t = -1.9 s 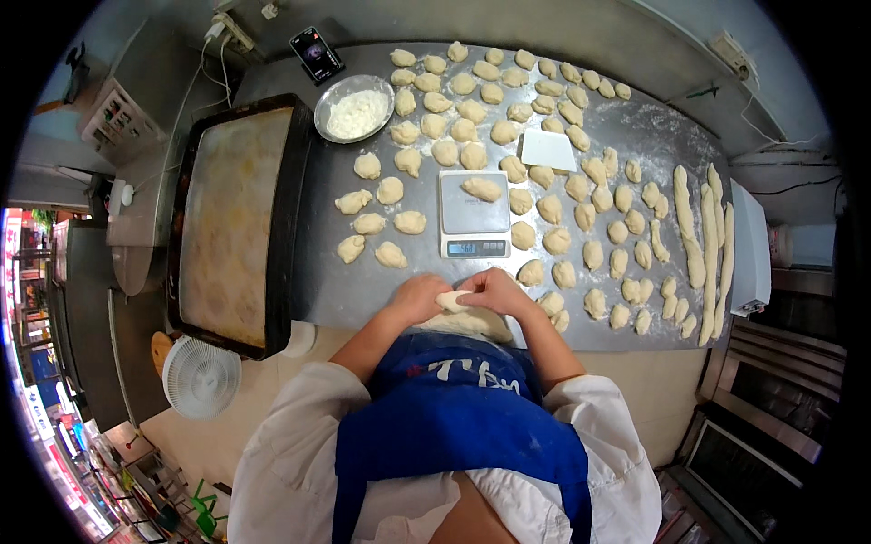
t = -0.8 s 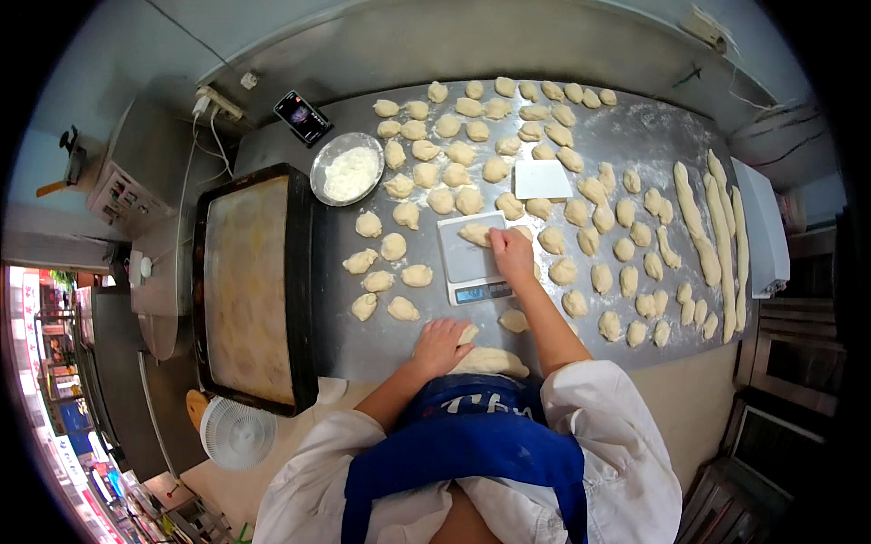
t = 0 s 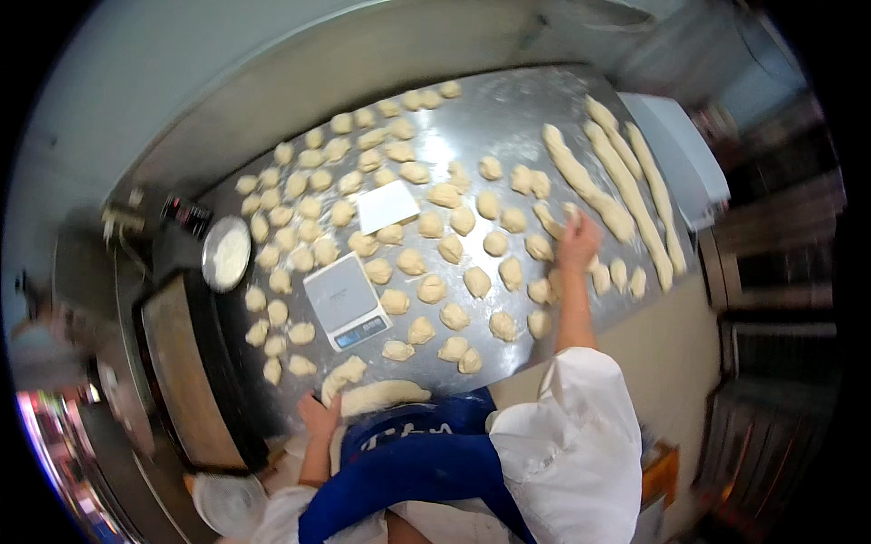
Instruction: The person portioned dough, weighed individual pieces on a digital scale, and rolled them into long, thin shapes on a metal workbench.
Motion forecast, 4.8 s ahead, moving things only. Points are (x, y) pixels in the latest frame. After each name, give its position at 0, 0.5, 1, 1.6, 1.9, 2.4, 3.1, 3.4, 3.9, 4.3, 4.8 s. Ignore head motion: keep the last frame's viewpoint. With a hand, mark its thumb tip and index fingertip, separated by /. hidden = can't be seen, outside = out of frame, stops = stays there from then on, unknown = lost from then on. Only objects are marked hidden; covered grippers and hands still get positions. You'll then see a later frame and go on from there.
small dough piece: (570, 212) (591, 201) stops
thick dough log: (385, 396) (363, 396) (356, 399) (368, 393) (362, 404) (355, 407) (385, 396) (383, 394) (348, 400) (365, 397) (383, 384)
left hand: (337, 399)/(315, 390) (331, 379)/(331, 375) (338, 389)/(350, 381) (359, 406)/(359, 393) (356, 417)/(351, 403) (354, 409)/(340, 407) (367, 407)/(371, 420) (366, 404)/(369, 416) (350, 391)/(361, 394) (354, 401)/(345, 397) (374, 389)/(365, 375)
right hand: (567, 223)/(576, 214) (406, 390)/(394, 372) (397, 396)/(387, 378) (407, 389)/(387, 376) (404, 394)/(385, 380) (385, 409)/(360, 394) (245, 261)/(247, 259) (254, 263)/(259, 260) (366, 402)/(357, 398) (418, 393)/(400, 376) (409, 370)/(412, 357)

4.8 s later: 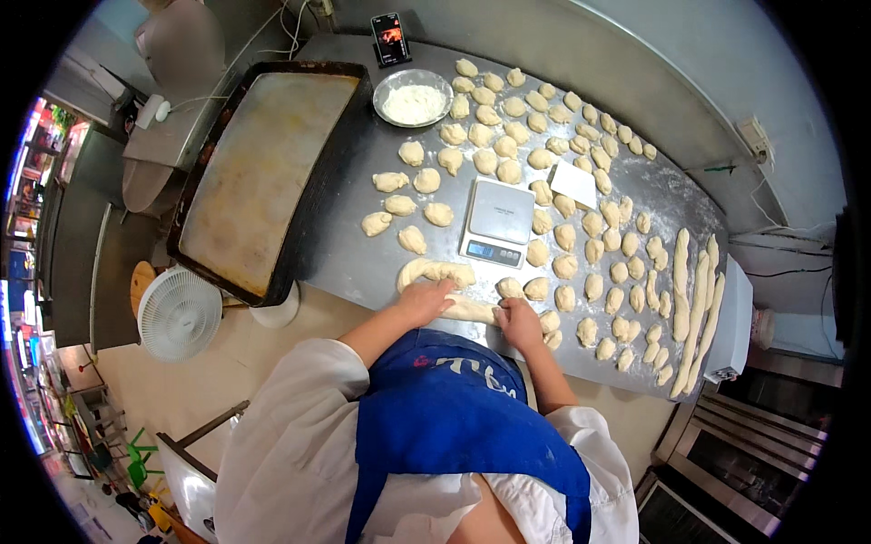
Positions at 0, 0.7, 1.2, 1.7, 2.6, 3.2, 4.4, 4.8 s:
thick dough log: (470, 310) (472, 309) (453, 304) (451, 306) (449, 309) (459, 305) hidden (473, 311)
small dough piece: hidden hidden hidden (460, 317) (509, 210) (509, 210) (509, 210) (495, 197)
left hand: (450, 309)/(448, 292) (459, 320)/(461, 302) (462, 319)/(459, 317) (463, 313)/(464, 301) (474, 298)/(470, 262) (459, 324)/(452, 292) (475, 319)/(472, 310) (470, 325)/(473, 306)
right hand: (492, 313)/(498, 305) (464, 303)/(462, 302) (466, 307)/(468, 298) (460, 317)/(458, 303) (460, 301)/(464, 299) (502, 301)/(502, 305) (485, 311)/(488, 310) (490, 200)/(496, 202)

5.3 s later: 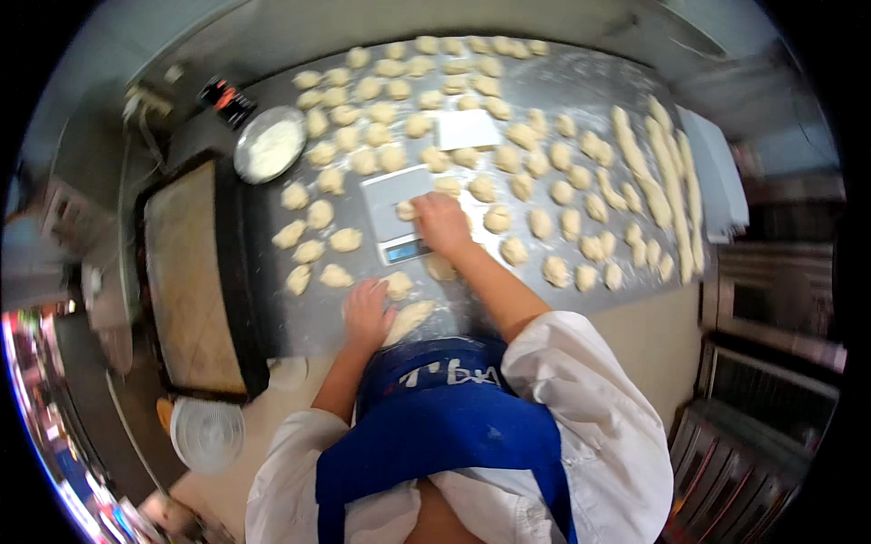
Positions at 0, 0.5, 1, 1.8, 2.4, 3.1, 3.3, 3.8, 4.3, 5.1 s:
thick dough log: (408, 321) (409, 317) (404, 311) (416, 312) (410, 315) (403, 318) (412, 307) (429, 316) (410, 326) (443, 314)
small dough piece: (407, 209) (579, 159) (597, 120) stops
small dough piece: hidden hidden hidden hidden (406, 335) (402, 216) (402, 216) (402, 216) (406, 244) (397, 212)
left hand: (394, 307)/(386, 286) (410, 338)/(398, 314) (410, 325)/(397, 312) (417, 333)/(416, 321) (416, 313)/(409, 311) (420, 305)/(414, 291) (418, 323)/(417, 300) (428, 332)/(420, 315) (414, 255)/(406, 235) (445, 320)/(436, 302)
right hand: (423, 215)/(420, 204) (578, 162)/(587, 161) (508, 180)/(509, 168) (434, 307)/(429, 301) (403, 343)/(402, 321) (423, 312)/(396, 288) (432, 306)/(420, 291) (430, 270)/(426, 261) (414, 243)/(413, 238) (478, 256)/(476, 257)

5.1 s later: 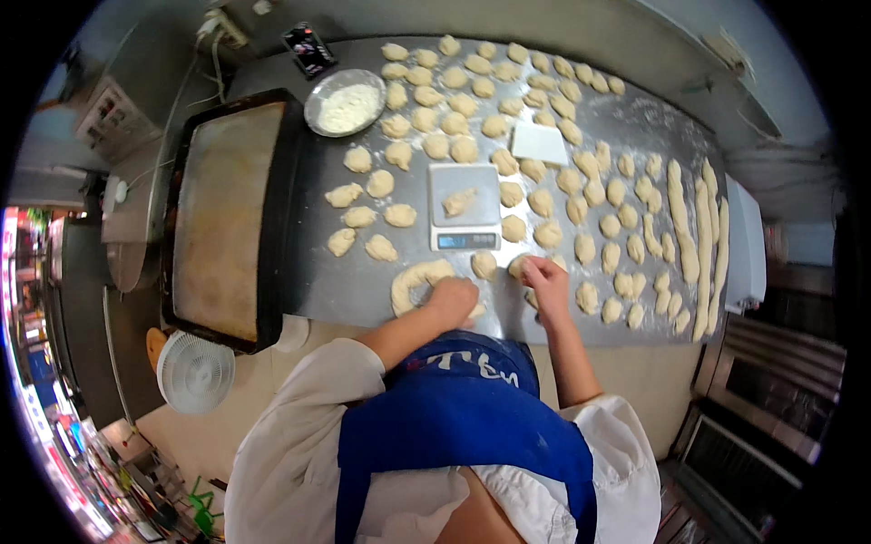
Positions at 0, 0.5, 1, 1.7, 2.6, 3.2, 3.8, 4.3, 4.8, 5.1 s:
thick dough log: (475, 310) (467, 306) (446, 309) (447, 296) (467, 303) (429, 305) (449, 295) (425, 314) (440, 297) (450, 287)
curved dough strip: (415, 275) (415, 275) (415, 275) (415, 275) (415, 275) (420, 271) (385, 265) stops
small dough piece: (459, 203) (459, 203) (470, 226) (511, 299) stops
small dough piece: hidden hidden hidden hidden hidden hidden hidden hidden (418, 268) (457, 187)
left hand: (474, 317)/(469, 298) (465, 317)/(465, 297) (425, 290)/(423, 267) (452, 310)/(449, 291) (472, 320)/(467, 296) (422, 281)/(418, 263) (451, 309)/(448, 293) (459, 314)/(455, 311) (450, 302)/(450, 277) (444, 312)/(446, 277)
right hand: (524, 263)/(520, 264) (493, 266)/(496, 257) (475, 239)/(474, 224) (458, 302)/(449, 284) (441, 234)/(455, 197) (454, 308)/(444, 288) (458, 309)/(458, 287) (460, 299)/(462, 294) (415, 278)/(419, 241) (455, 211)/(458, 187)

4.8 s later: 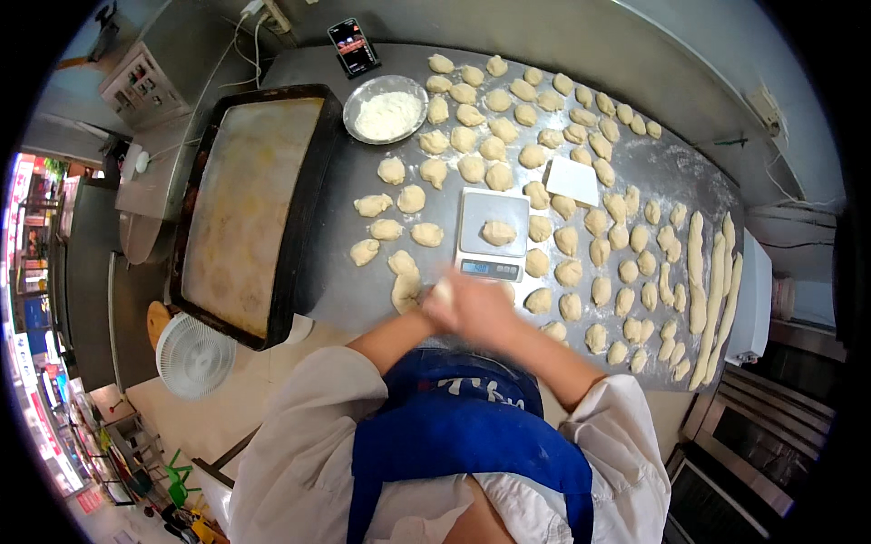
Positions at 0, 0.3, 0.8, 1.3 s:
small dough piece: (498, 233) (489, 235) (437, 263) (440, 271)
small dough piece: (442, 291) (491, 214) (503, 214) (503, 214)
left hand: (465, 325)/(468, 300) (458, 334)/(465, 301) (444, 332)/(447, 318) (456, 328)/(454, 307)
right hand: (438, 302)/(448, 265) (486, 238)/(493, 216) (444, 280)/(446, 268) (458, 324)/(457, 301)

